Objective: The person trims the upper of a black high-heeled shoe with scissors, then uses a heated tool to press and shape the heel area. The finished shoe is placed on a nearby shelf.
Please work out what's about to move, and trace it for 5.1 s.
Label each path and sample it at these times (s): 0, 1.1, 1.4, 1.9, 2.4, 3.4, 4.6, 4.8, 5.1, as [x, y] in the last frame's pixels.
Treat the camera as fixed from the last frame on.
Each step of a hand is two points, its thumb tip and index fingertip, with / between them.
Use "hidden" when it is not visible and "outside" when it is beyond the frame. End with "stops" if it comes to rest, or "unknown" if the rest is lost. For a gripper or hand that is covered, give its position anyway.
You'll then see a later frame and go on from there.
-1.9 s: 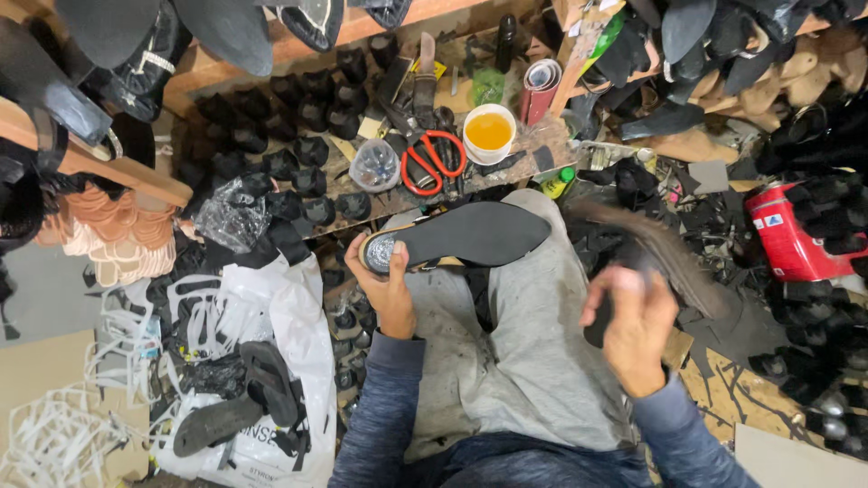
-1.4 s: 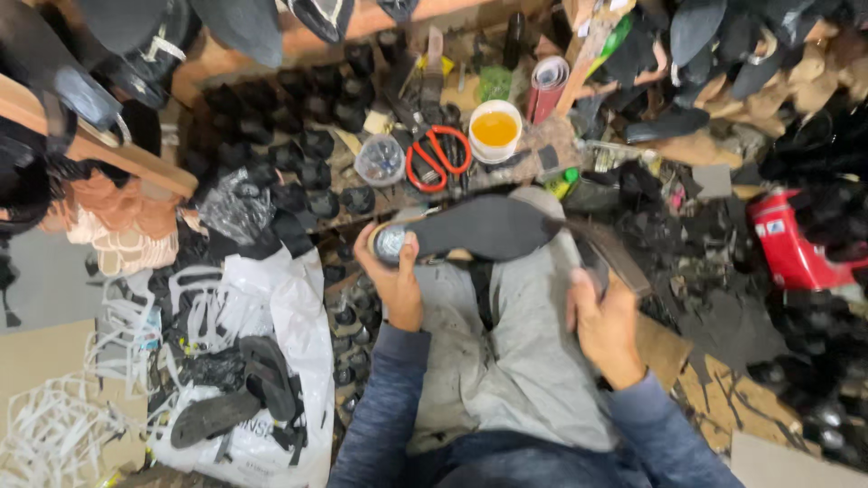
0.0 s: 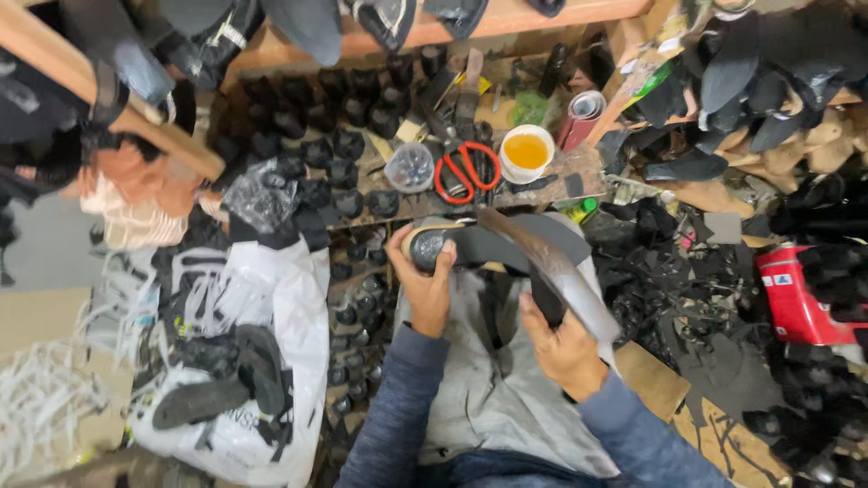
black pointed shoe with rhinestone straps: [486, 244] [515, 245] [498, 245] [507, 243] [499, 248] [502, 275] [465, 237] [532, 229] [523, 223]
cobbler's hammer with black handle: [548, 278] [501, 281] [551, 289] [657, 292] [626, 277] [566, 431] stops
black block heel: [347, 203] [347, 203] [347, 203] [347, 203] [347, 203] [374, 230] [490, 216] [462, 235] [457, 235]
wooden shoe last: [494, 267] [494, 268] [494, 269] [498, 267] [491, 270] [443, 266] [424, 219] [420, 219] [417, 216]
left hand: [451, 246]/[413, 226] [463, 274]/[429, 225] [453, 258]/[428, 225] [449, 251]/[429, 229] [446, 253]/[425, 230] [349, 229]/[350, 209] [396, 210]/[434, 208] stops
right hand: [523, 293]/[532, 263] [493, 304]/[499, 282] [532, 310]/[546, 278] [614, 306]/[604, 311] [601, 301]/[600, 322] [569, 329]/[574, 296] [469, 240]/[494, 162] [452, 257]/[464, 175] [447, 256]/[456, 174]

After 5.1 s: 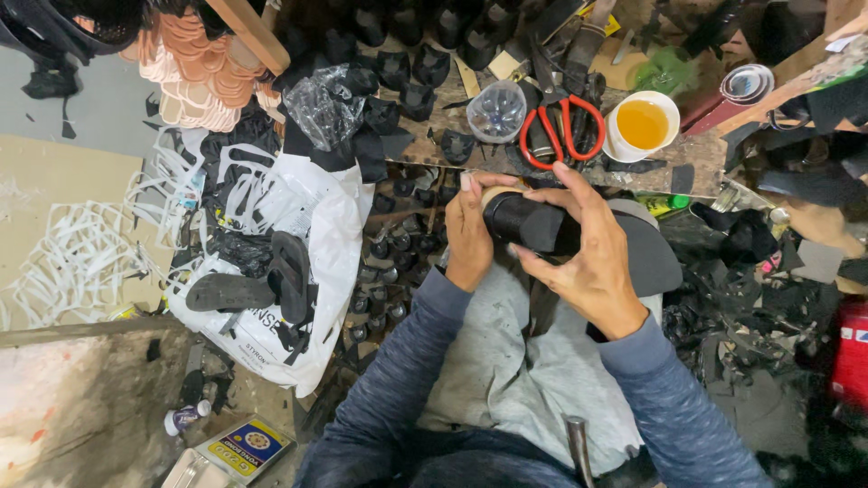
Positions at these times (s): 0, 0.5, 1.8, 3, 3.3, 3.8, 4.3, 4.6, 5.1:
black pointed shoe with rhinestone straps: [637, 255] [632, 357] stops
black block heel: [529, 224] [531, 234] [526, 224] [567, 282] [561, 280] [567, 293] [525, 262] [521, 277] [555, 302]
wooden shoe last: [494, 195] hidden [484, 261] stops
left hand: [464, 180]/[509, 184] [522, 254]/[524, 208] [525, 261]/[511, 196] [562, 312]/[547, 244] [563, 312]/[545, 240] [557, 327]/[552, 256] [524, 285]/[484, 215] [516, 289]/[495, 229] [459, 291]/[478, 247]
right hand: [516, 253]/[562, 162] [554, 262]/[520, 229] [720, 142]/[695, 125] [691, 377]/[607, 292] [697, 400]/[621, 299] [678, 355]/[627, 264] [572, 333]/[607, 382] [548, 319]/[555, 390] [534, 321]/[684, 286]

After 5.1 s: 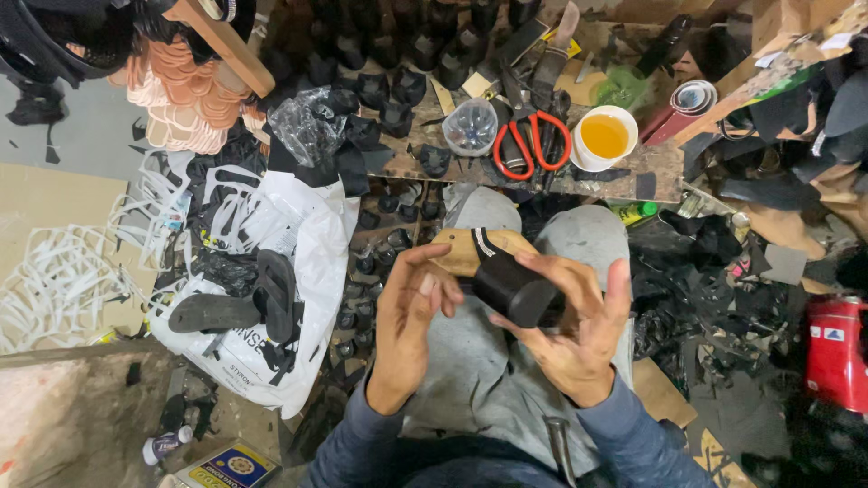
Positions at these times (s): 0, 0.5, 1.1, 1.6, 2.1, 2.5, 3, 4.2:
black pointed shoe with rhinestone straps: [549, 298] [537, 240] [503, 229] [529, 233] [515, 231] [509, 231] [556, 228] [587, 228]
black block heel: [515, 289] [619, 171] [557, 199] [497, 226] [487, 227] [483, 229] [483, 239] [496, 225]
wooden shoe last: [475, 251] [529, 266] [518, 260] [448, 208] [441, 211] [437, 211] [455, 202] [465, 202]
left hand: [429, 285]/[447, 245] [493, 262]/[478, 187] [490, 263]/[478, 191] [481, 262]/[481, 192] [478, 264]/[477, 198] [476, 264]/[474, 200] [473, 269]/[470, 196] [488, 258]/[476, 188]
right hand: [501, 312]/[621, 264] [601, 192]/[670, 130] [579, 221]/[565, 154] [492, 252]/[553, 160] [486, 257]/[535, 166] [485, 257]/[529, 167] [488, 273]/[522, 180] [500, 256]/[543, 145]

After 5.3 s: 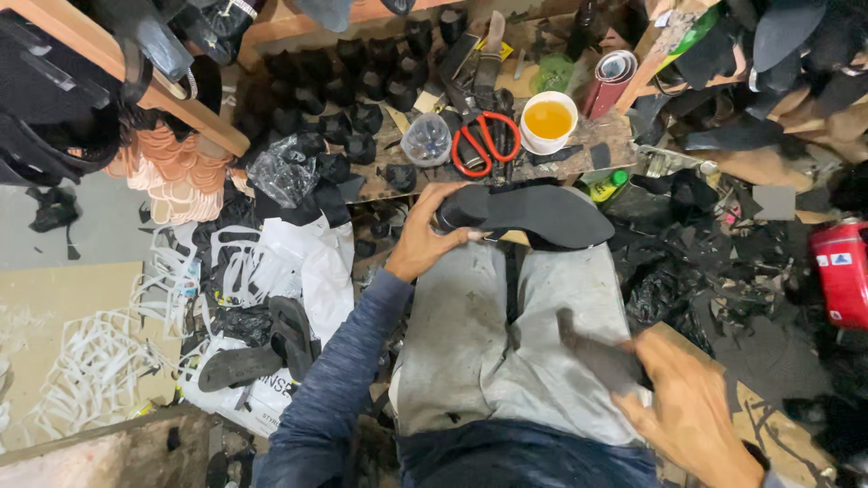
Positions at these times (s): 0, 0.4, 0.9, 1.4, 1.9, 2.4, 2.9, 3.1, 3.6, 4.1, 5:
black pointed shoe with rhinestone straps: [532, 214] [549, 217] [541, 208] [540, 211] [549, 216] [526, 209] [526, 215] [549, 214] [650, 212] [570, 225] [483, 216]
cobbler's hammer with black handle: [608, 366] [524, 239] [512, 233] [512, 233] [517, 246] [538, 276] [576, 441] [580, 456] stops
black block heel: [465, 207] [465, 208] [459, 206] [459, 209] [464, 212] [461, 207] [470, 206] [477, 204] [520, 260] [499, 306] [481, 313]
wooden shoe last: [513, 237] hidden hidden hidden hidden [511, 234] [517, 236] [523, 240] [596, 290] [577, 291] [526, 274]
left hand: [477, 239]/[466, 187] [478, 230]/[466, 188] [476, 231]/[464, 186] [480, 232]/[464, 187] [474, 232]/[462, 188] [477, 236]/[461, 186] [484, 235]/[459, 191] [494, 233]/[464, 198] [494, 274]/[510, 250] [503, 253]/[521, 226] [455, 242]/[484, 220]
right hand: [618, 385]/[623, 352] [504, 257]/[508, 249] [497, 250]/[501, 240] [501, 245]/[510, 258] [518, 257]/[523, 260] [538, 294]/[539, 282] [646, 389]/[639, 366] [620, 340]/[628, 312] [626, 287]/[648, 237] [595, 288]/[598, 242] [586, 351]/[638, 304]

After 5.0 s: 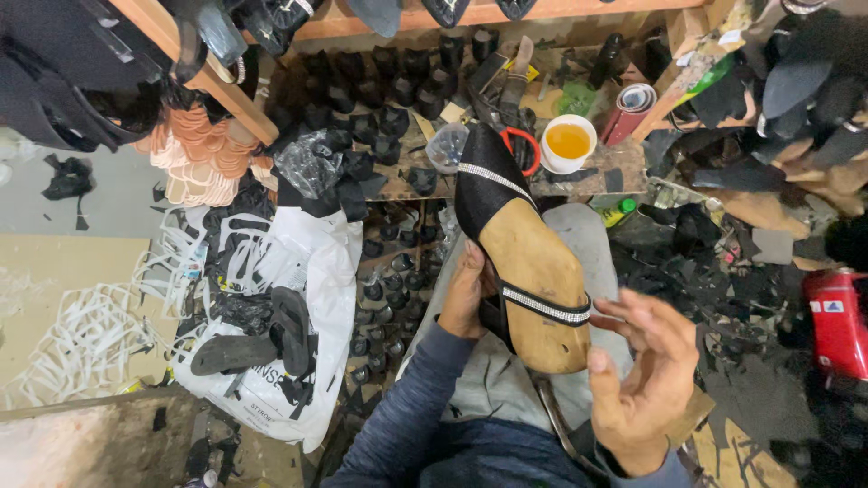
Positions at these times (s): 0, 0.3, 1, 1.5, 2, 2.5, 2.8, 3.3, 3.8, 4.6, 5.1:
black pointed shoe with rhinestone straps: [502, 224] [485, 216] [468, 221] [470, 217] [501, 229] [431, 167] [457, 165] [493, 174] [524, 191] [482, 190] [469, 204]
black block heel: [491, 314] [486, 310] [484, 309] [490, 312] [505, 318] hidden hidden hidden [508, 277] [532, 265] [553, 256]
wooden shoe last: [537, 282] [529, 270] [522, 268] [526, 264] [550, 268] [691, 323] [697, 359] hidden hidden hidden hidden
left hand: [473, 244]/[501, 228] [460, 243]/[494, 229] [451, 245]/[474, 227] [455, 249]/[467, 226] [482, 259]/[485, 231] [396, 177]/[450, 157] [420, 174]/[476, 163] [462, 193]/[504, 178] [506, 223]/[512, 191] [459, 202]/[481, 179] [484, 215]/[475, 189]
right hand: [598, 347]/[649, 308] [538, 344]/[579, 297] [533, 334]/[578, 265] [541, 325]/[631, 253] [518, 321]/[624, 207] [695, 350]/[804, 284] [683, 344]/[749, 356] [645, 352]/[681, 350] [662, 311]/[757, 251] [574, 287]/[663, 214] [536, 266]/[659, 228]

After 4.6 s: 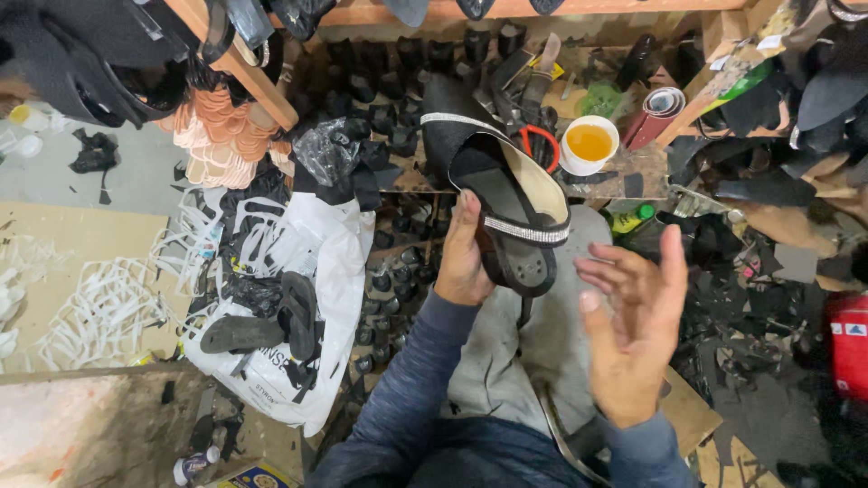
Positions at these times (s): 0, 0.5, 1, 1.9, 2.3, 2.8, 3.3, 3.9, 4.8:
black pointed shoe with rhinestone straps: [494, 184] [478, 197] [482, 186] [568, 111] [580, 101] [505, 174] [506, 181] [517, 197] [527, 189]
black block heel: [539, 264] [561, 255] [586, 239] [556, 237] [560, 227] [602, 230] [611, 236] [618, 246] [620, 241]
left hand: [469, 195]/[494, 174] [494, 210]/[487, 183] [511, 241]/[481, 196] [547, 269]/[530, 206] [550, 259]/[537, 195] [449, 200]/[424, 153] [418, 204]/[415, 159] [430, 201]/[415, 165] [443, 188]/[432, 157]
right hand: [580, 289]/[679, 219] [543, 265]/[673, 232] [550, 271]/[703, 171] [566, 273]/[639, 186] [568, 260]/[632, 188] [582, 254]/[742, 196] [590, 264]/[758, 182] [595, 279]/[752, 190] [601, 272]/[746, 186]

